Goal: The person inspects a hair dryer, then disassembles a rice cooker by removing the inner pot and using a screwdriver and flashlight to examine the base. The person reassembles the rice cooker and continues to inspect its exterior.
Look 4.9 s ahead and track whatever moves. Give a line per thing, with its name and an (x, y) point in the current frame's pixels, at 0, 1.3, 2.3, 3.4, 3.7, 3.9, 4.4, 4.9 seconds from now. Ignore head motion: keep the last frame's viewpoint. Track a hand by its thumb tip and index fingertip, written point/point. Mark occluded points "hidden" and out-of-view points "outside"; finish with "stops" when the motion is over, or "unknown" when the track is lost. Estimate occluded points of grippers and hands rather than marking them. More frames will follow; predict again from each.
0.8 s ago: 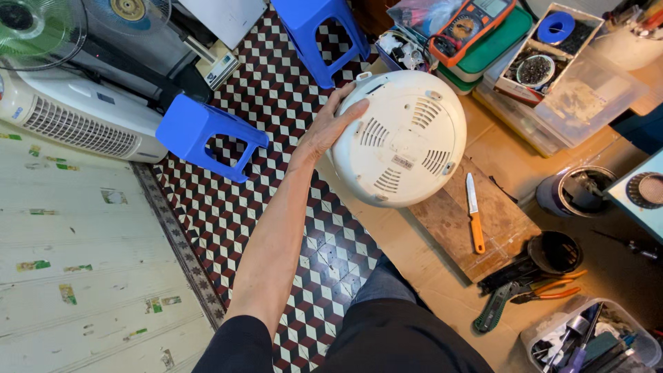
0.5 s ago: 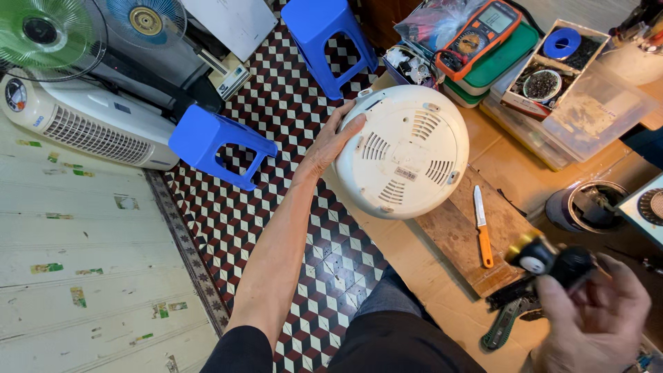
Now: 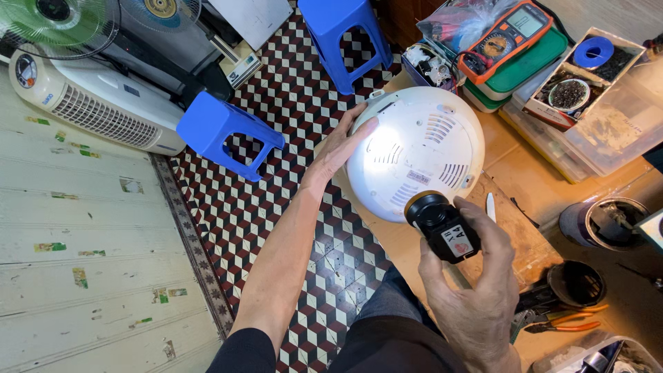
white rice cooker: (415, 153) (412, 156) (406, 156) (394, 161) (394, 162) (395, 163) (392, 164) (389, 166)
black flashlight with white label: (442, 226) (445, 268) (486, 267) (463, 258) (486, 251) (486, 242) (462, 229) (431, 229)
left hand: (374, 125)/(365, 103) (368, 127)/(359, 106) (363, 122)/(356, 104) (360, 128)/(347, 108) (361, 130)/(348, 108) (363, 131)/(351, 107) (360, 133)/(350, 109) (357, 136)/(349, 110)
right hand: (427, 249)/(474, 212) (428, 283)/(471, 254) (465, 276)/(516, 257) (442, 269)/(491, 247) (463, 262)/(521, 243) (462, 255)/(522, 233) (439, 247)/(496, 219) (407, 244)/(455, 216)

